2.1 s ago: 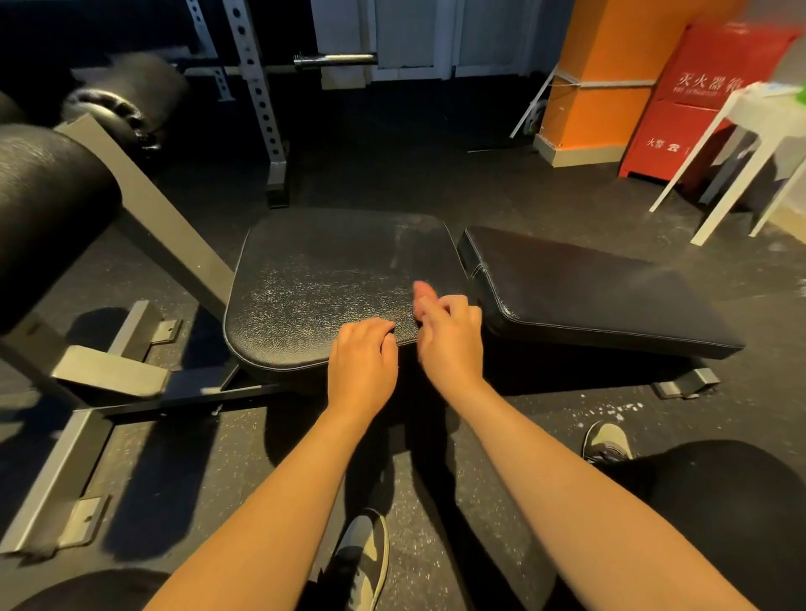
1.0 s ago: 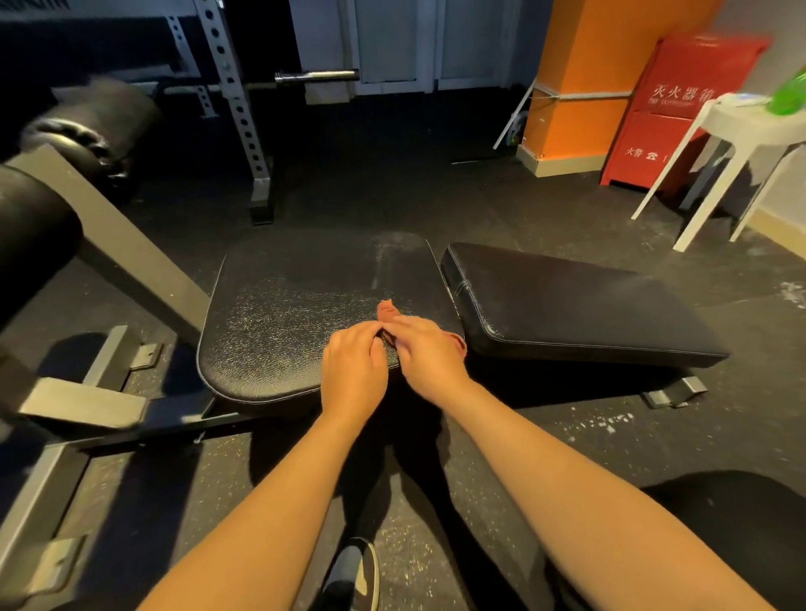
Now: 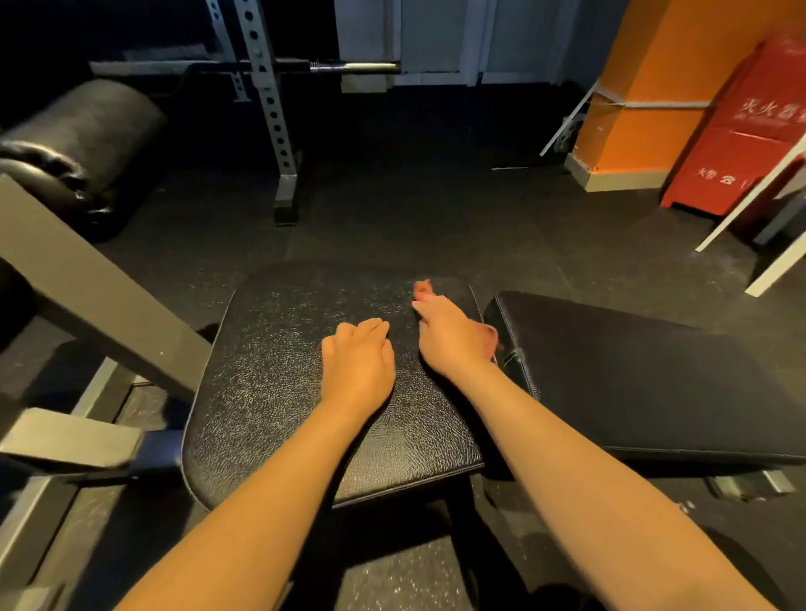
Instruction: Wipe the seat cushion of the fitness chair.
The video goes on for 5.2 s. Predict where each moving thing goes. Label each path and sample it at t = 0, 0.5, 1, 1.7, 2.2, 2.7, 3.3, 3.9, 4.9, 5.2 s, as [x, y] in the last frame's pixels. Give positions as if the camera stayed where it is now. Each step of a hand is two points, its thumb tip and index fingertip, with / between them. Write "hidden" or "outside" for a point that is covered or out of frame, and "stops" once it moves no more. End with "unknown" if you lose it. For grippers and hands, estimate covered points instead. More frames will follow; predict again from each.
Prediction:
reddish-brown rag: [427, 294] [405, 275] [459, 276] [499, 362] [460, 401] [437, 420] [455, 432] [375, 450] [413, 435] [407, 442]
left hand: [383, 338]/[385, 333] [389, 302]/[393, 305] [414, 306]/[414, 307] [421, 404]/[422, 382] [394, 446]/[399, 422] [392, 454]/[400, 427] [365, 477]/[382, 452] [304, 499]/[318, 463] [354, 484]/[364, 448] [371, 469]/[385, 442]
right hand: [424, 318]/[410, 295] [419, 295]/[396, 284] [461, 301]/[454, 271] [501, 393]/[500, 349] [456, 444]/[454, 402] [434, 467]/[436, 416] [446, 472]/[444, 427] [367, 493]/[377, 438] [420, 475]/[413, 434] [401, 481]/[398, 443]

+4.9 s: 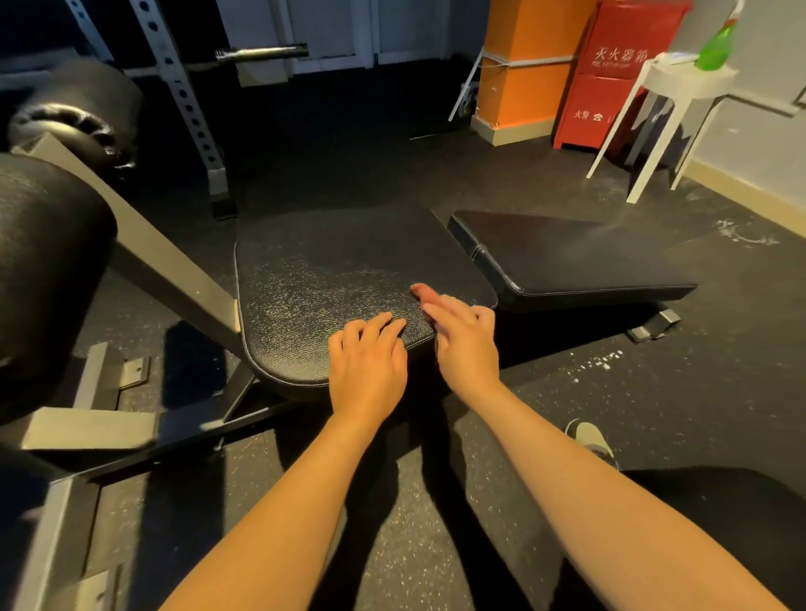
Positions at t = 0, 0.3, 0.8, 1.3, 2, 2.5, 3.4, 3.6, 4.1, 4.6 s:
reddish-brown rag: [427, 296] [424, 301] [414, 308] [361, 329] [346, 323] [353, 324] [241, 329] [272, 333] [353, 358] [489, 315]
left hand: [394, 339]/[392, 319] [403, 326]/[406, 312] [378, 339]/[389, 321] [325, 364]/[327, 343] [308, 379]/[299, 351] [288, 376]/[285, 347] [258, 363]/[262, 333] [290, 368]/[301, 345] [396, 368]/[407, 335] [478, 288]/[475, 263]
right hand: [438, 323]/[427, 295] [426, 330]/[417, 305] [413, 335]/[403, 315] [359, 358]/[350, 339] [358, 356]/[343, 332] [358, 352]/[344, 329] [336, 356]/[332, 336] [336, 360]/[332, 340] [424, 347]/[415, 332] [509, 289]/[496, 280]

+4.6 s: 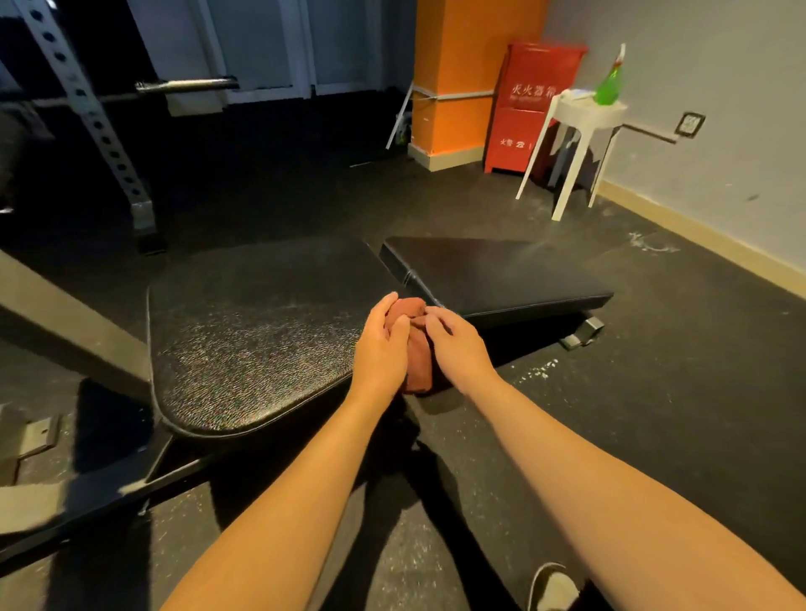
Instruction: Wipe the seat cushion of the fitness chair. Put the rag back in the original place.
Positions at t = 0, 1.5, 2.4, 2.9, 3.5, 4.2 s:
reddish-brown rag: [414, 343] outside outside outside outside [595, 97]
left hand: [399, 317]/[397, 292] outside outside outside outside [603, 96]/[588, 105]
right hand: [430, 316]/[420, 308] outside outside outside outside [607, 101]/[598, 101]

